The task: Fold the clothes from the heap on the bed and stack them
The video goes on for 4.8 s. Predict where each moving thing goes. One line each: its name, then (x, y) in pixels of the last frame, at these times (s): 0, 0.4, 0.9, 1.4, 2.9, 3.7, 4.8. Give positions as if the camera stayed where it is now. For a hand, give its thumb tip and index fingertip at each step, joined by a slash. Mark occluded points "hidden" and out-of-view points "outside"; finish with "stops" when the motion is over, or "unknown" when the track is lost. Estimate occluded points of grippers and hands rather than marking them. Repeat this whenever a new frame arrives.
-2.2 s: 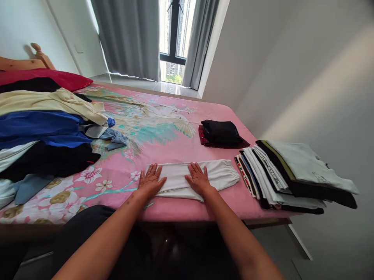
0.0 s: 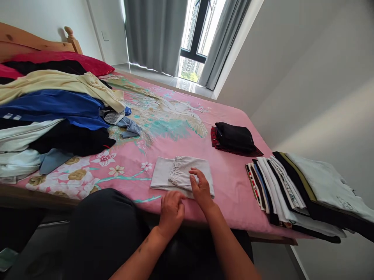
light grey pants: (182, 176) (184, 177) (203, 177) (203, 179) (201, 180) (198, 180) (203, 176)
left hand: (179, 203)/(185, 199) (170, 182)/(168, 174) (175, 190)/(177, 184) (189, 203)/(195, 199) (178, 187)/(173, 183) (168, 171)/(163, 160) (206, 182)/(205, 170)
right hand: (192, 177)/(190, 173) (175, 186)/(178, 168) (249, 176)/(242, 173) (212, 173)/(212, 178) (199, 173)/(200, 177) (213, 177)/(214, 177) (248, 169)/(248, 163)

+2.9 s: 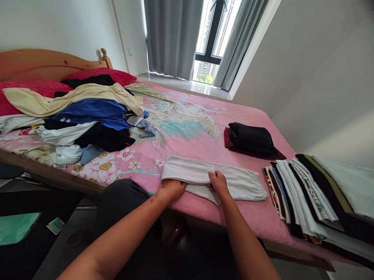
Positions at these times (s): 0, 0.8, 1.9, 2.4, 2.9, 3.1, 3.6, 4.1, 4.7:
light grey pants: (210, 178) (208, 178) (212, 175) (186, 173) (185, 173) (184, 172) (190, 173) (190, 175) (205, 159)
left hand: (188, 183)/(183, 179) (179, 168)/(175, 157) (216, 180)/(216, 169) (218, 180)/(217, 170) (195, 216)/(203, 215) (191, 190)/(199, 189) (186, 172)/(186, 161) (177, 165)/(171, 160) (179, 162)/(183, 158)
right hand: (209, 172)/(210, 175) (223, 176)/(225, 177) (261, 169)/(261, 163) (195, 159)/(197, 152) (189, 173)/(187, 166) (202, 174)/(200, 167) (205, 186)/(211, 176) (212, 169)/(211, 168) (235, 166)/(238, 163)

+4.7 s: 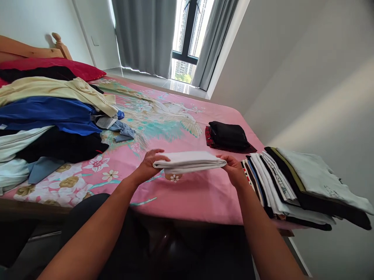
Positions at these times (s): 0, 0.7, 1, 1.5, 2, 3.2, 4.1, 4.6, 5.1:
light grey pants: (189, 161) (192, 172) (191, 172) (192, 172) (191, 172) (192, 172) (226, 156) (234, 121) (230, 127)
left hand: (163, 167)/(167, 162) (173, 178)/(168, 165) (175, 179)/(170, 166) (175, 179)/(171, 168) (174, 175)/(165, 167) (183, 179)/(183, 173) (171, 167)/(167, 158) stops
right hand: (218, 165)/(220, 161) (220, 179)/(221, 178) (218, 178)/(218, 179) (210, 179)/(209, 178) (205, 177)/(206, 175) (200, 179)/(197, 174) (244, 155)/(238, 148) (241, 122)/(238, 119) (233, 128)/(235, 127)

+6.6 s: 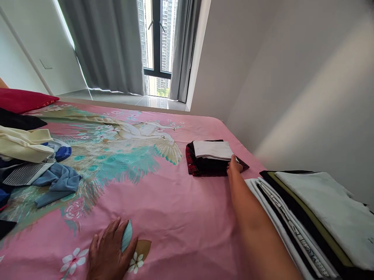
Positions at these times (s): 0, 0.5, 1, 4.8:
royal blue garment with white stripes: (3, 194) (3, 194) (3, 194) outside
left hand: (131, 238)/(126, 223) (132, 238)/(127, 223) (116, 256)/(114, 236) (94, 263)/(105, 238)

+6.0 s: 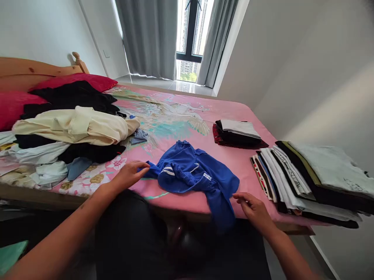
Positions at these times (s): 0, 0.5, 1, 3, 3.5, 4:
royal blue garment with white stripes: (196, 173) (192, 169) (191, 172) (218, 216) (216, 212) (205, 204)
left hand: (150, 171)/(152, 170) (170, 174)/(169, 176) (164, 186)/(166, 183) outside (251, 263)/(248, 250) (189, 171)/(188, 179)
right hand: (240, 198)/(232, 195) (206, 184)/(208, 179) (214, 193)/(211, 180) unknown

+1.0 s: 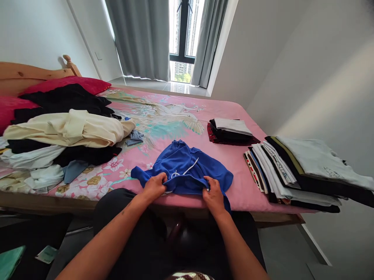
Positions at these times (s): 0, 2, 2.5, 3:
royal blue garment with white stripes: (187, 170) (213, 209) (210, 205) (200, 198)
left hand: (161, 184)/(163, 181) (251, 274)/(249, 266) (242, 247)/(240, 237) (184, 168)/(184, 176)

